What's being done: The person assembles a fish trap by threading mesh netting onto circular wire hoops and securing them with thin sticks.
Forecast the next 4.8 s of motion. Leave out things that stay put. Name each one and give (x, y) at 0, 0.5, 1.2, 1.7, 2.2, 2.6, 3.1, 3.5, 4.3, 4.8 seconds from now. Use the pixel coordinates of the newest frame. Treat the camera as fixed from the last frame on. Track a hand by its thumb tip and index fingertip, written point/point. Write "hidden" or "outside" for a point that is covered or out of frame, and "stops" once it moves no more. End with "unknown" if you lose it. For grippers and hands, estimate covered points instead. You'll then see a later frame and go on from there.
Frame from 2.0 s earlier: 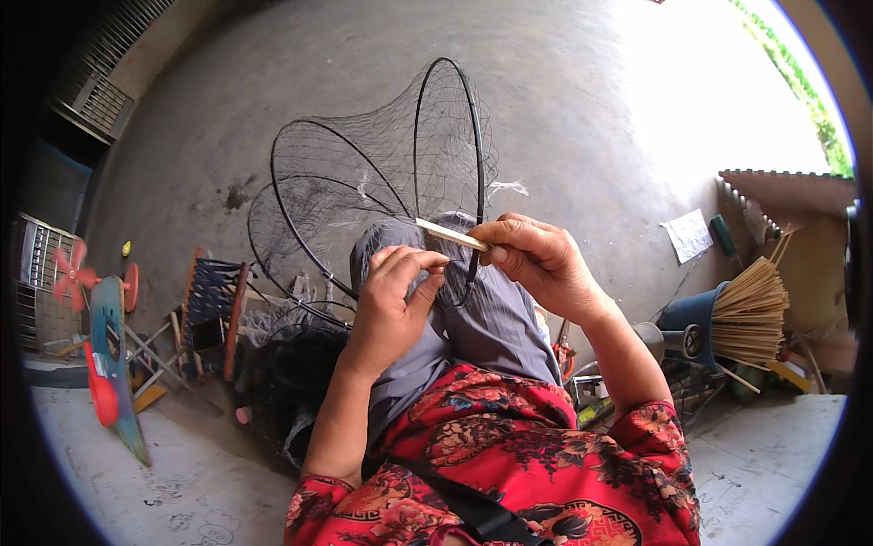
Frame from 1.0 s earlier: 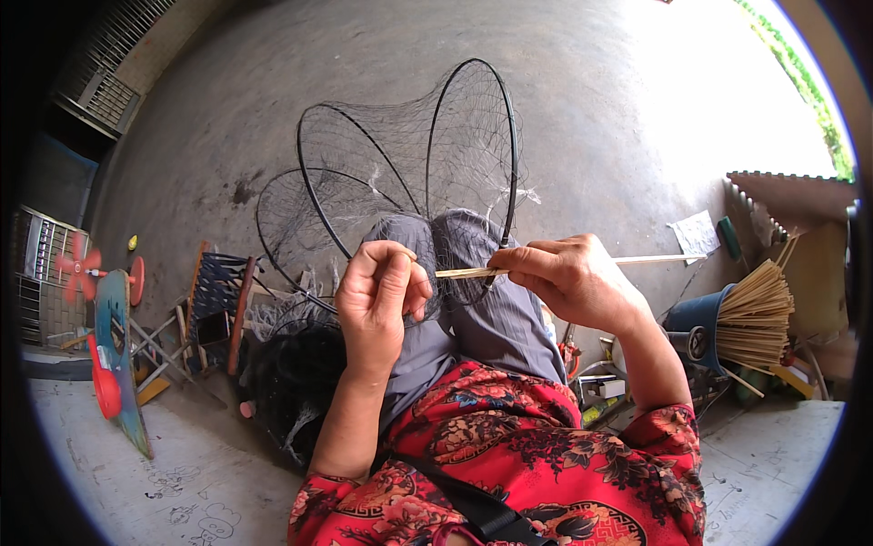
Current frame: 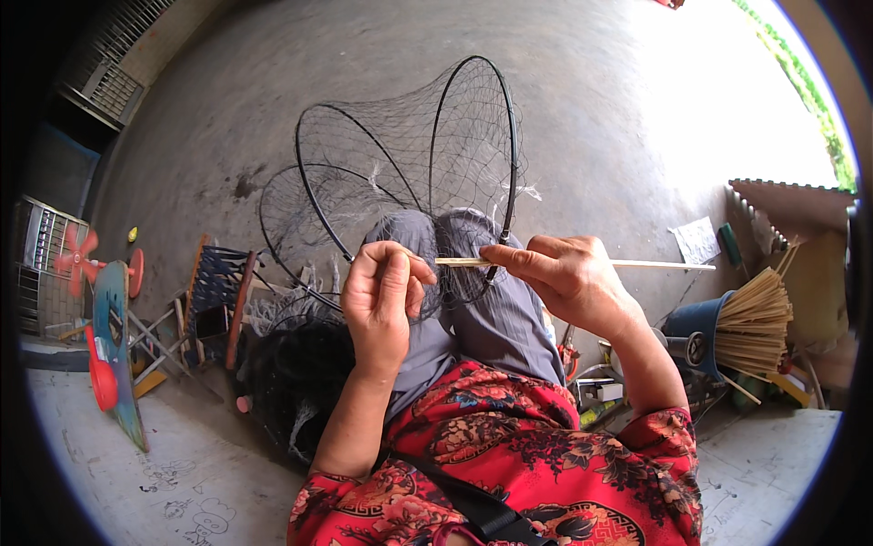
black mesh fish trap with wire hoops: (396, 177) (391, 179) (374, 177) (361, 179) (358, 177) (358, 178) (357, 180) (367, 178) (377, 174) (396, 174)
thin bamboo stick: (472, 262) (472, 241) (444, 265) (429, 307) (438, 257) (445, 273) (446, 251) (451, 262) (479, 190) (465, 243)
left hand: (385, 251)/(395, 257) (411, 269)/(416, 276) (395, 275)/(400, 264) (372, 248)/(385, 246) (343, 253)/(357, 250) (356, 238)/(373, 234) (345, 248)/(364, 247) (361, 268)/(374, 270) (405, 283)/(404, 272) (361, 248)/(374, 255)
right hand: (508, 271)/(478, 253) (476, 268)/(461, 244) (449, 292)/(427, 258) (463, 310)/(427, 287) (485, 274)/(438, 242) (486, 281)/(444, 257) (490, 273)/(448, 242) (476, 268)/(465, 256) (492, 208)/(467, 198) (498, 258)/(466, 232)

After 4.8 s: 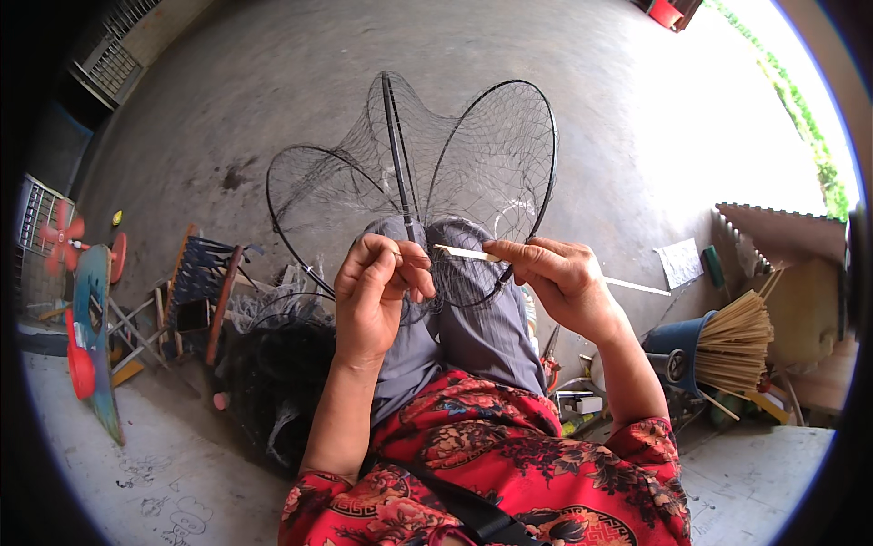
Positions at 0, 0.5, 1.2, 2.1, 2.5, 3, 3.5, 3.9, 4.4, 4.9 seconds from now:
black mesh fish trap with wire hoops: (413, 180) (412, 179) (408, 187) (398, 188) (401, 191) (410, 175) (411, 184) (409, 188) (401, 191) (387, 184)
thin bamboo stick: (475, 254) (471, 262) (476, 255) (482, 247) (494, 240) (525, 219) (504, 257) (482, 270) (473, 275) (450, 272)
left hand: (372, 252)/(384, 260) (377, 247)/(386, 254) (404, 275)/(415, 274) (408, 304)/(390, 269) (390, 294)/(386, 283) (385, 250)/(403, 231) (402, 242)/(415, 248) (404, 243)/(410, 246) (412, 250)/(417, 252) (384, 255)/(386, 247)
right hand: (505, 270)/(478, 243) (518, 277)/(474, 252) (509, 273)/(495, 251) (499, 268)/(489, 256) (508, 260)/(498, 250) (529, 246)/(519, 232) (523, 271)/(511, 258) (507, 286)/(497, 269) (498, 288)/(493, 272) (471, 284)/(452, 265)

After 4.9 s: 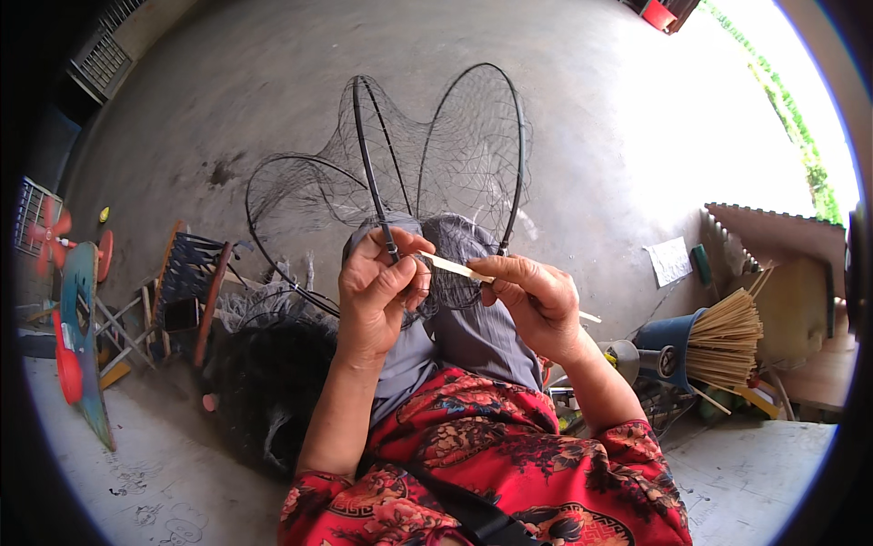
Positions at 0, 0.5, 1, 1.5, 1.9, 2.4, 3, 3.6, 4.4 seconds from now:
black mesh fish trap with wire hoops: (396, 177) (387, 180) (389, 182) (377, 178) (381, 173) (379, 183) (387, 179) (377, 178) (351, 179)
thin bamboo stick: (460, 269) (441, 287) (448, 274) (421, 276) (459, 231) (453, 274) (451, 271) (413, 271) (398, 274)
left hand: (391, 251)/(393, 242) (373, 245)/(385, 244) (362, 261)/(377, 256) (415, 270)/(424, 261) (398, 283)/(408, 256) (384, 280)/(392, 274) (409, 277)/(410, 274) (407, 281)/(409, 268) (352, 255)/(367, 257)
right hand: (481, 280)/(462, 261) (478, 303)/(448, 279) (496, 294)/(457, 269) (450, 282)/(433, 253) (478, 250)/(456, 225) (485, 282)/(456, 262) (482, 286)/(463, 264) (459, 285)/(422, 262) (435, 271)/(404, 262)

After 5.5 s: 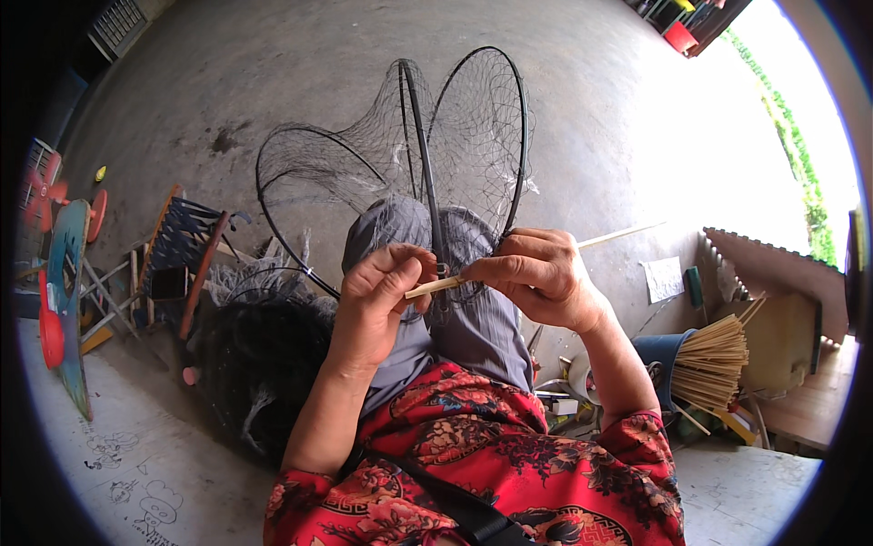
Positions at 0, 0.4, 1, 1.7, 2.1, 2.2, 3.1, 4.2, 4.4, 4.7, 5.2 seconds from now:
black mesh fish trap with wire hoops: (402, 164) (397, 164) (391, 168) (400, 179) (416, 144) (437, 149) (464, 152) (480, 160) (480, 159) (480, 157) (473, 155)
thin bamboo stick: (442, 284) (435, 278) (441, 275) (444, 312) (466, 175) (498, 184) (521, 215) (524, 231) (523, 242) (522, 238) (508, 223)
left hand: (401, 260)/(410, 256) (401, 258)/(407, 258) (394, 276)/(405, 277) (420, 287)/(429, 292) (447, 189)/(458, 184) (460, 244)/(468, 219) (446, 223)/(439, 220) (451, 219)/(456, 236) (442, 210)/(450, 225) (455, 233)/(460, 238) (443, 230)/(451, 236)
right hand: (477, 281)/(458, 270) (467, 276)/(448, 264) (462, 276)/(447, 263) (477, 291)/(461, 288) (485, 190)/(472, 166) (505, 202)/(495, 185) (537, 218)/(522, 200) (536, 232)/(532, 220) (536, 241)/(533, 228) (547, 252)/(532, 237) (514, 239)/(535, 240)

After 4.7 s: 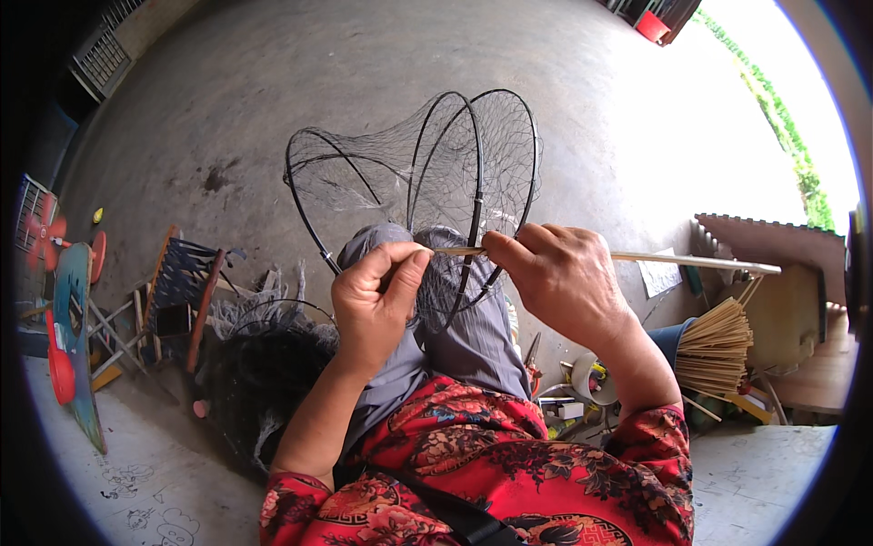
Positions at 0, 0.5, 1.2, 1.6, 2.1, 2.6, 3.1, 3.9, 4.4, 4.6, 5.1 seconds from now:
black mesh fish trap with wire hoops: (423, 182) (415, 181) (395, 183) (391, 181) (390, 178) (387, 174) (401, 177) (424, 181) (423, 178) (417, 176) (416, 177)
thin bamboo stick: (471, 251) (457, 238) (420, 269) (420, 265) (428, 235) (431, 240) (468, 198) (461, 243) (452, 232) (446, 232) (453, 216)
left hand: (408, 254)/(413, 258) (393, 252)/(402, 257) (374, 232)/(384, 238) (356, 215)/(368, 221) (325, 224)/(346, 227) (349, 238)/(363, 239) (399, 270)/(394, 258) (341, 226)/(354, 227) (346, 231)/(360, 229) (340, 229)/(355, 225) (336, 229)/(349, 230)
right hand: (498, 261)/(479, 249) (465, 253)/(484, 251) (455, 272)/(428, 253) (454, 271)/(428, 251) (476, 257)/(435, 223) (451, 248)/(456, 239) (482, 215)/(461, 203) (491, 248)/(470, 232) (489, 254)/(464, 223) (482, 251)/(458, 231) (475, 231)/(470, 211)

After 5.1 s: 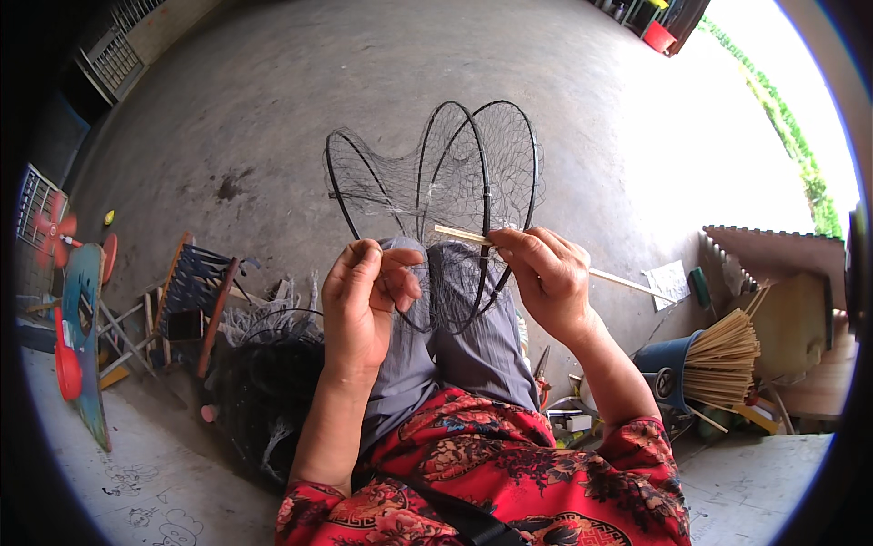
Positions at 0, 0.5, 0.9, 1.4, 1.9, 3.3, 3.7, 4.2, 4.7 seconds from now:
black mesh fish trap with wire hoops: (435, 199) (433, 202) (436, 202) (433, 203) (414, 196) (418, 202) (420, 198) (416, 201) (428, 195)
thin bamboo stick: (469, 236) (468, 264) (469, 266) (463, 259) (446, 255) (448, 268) (435, 272) (443, 271) (456, 254)
left hand: (360, 247)/(372, 247) (358, 248)/(369, 251) (359, 249)/(373, 247) (383, 256)/(392, 262) (400, 267)/(404, 263) (351, 262)/(368, 265) (399, 275)/(413, 269) (384, 278)/(397, 267) (409, 312)/(406, 294)
right hand: (490, 250)/(485, 232) (495, 265)/(482, 252) (498, 267)/(482, 255) (480, 265)/(486, 255) (455, 284)/(440, 252) (480, 278)/(457, 260) (454, 279)/(447, 253) (459, 280)/(450, 260) (463, 269)/(445, 247)

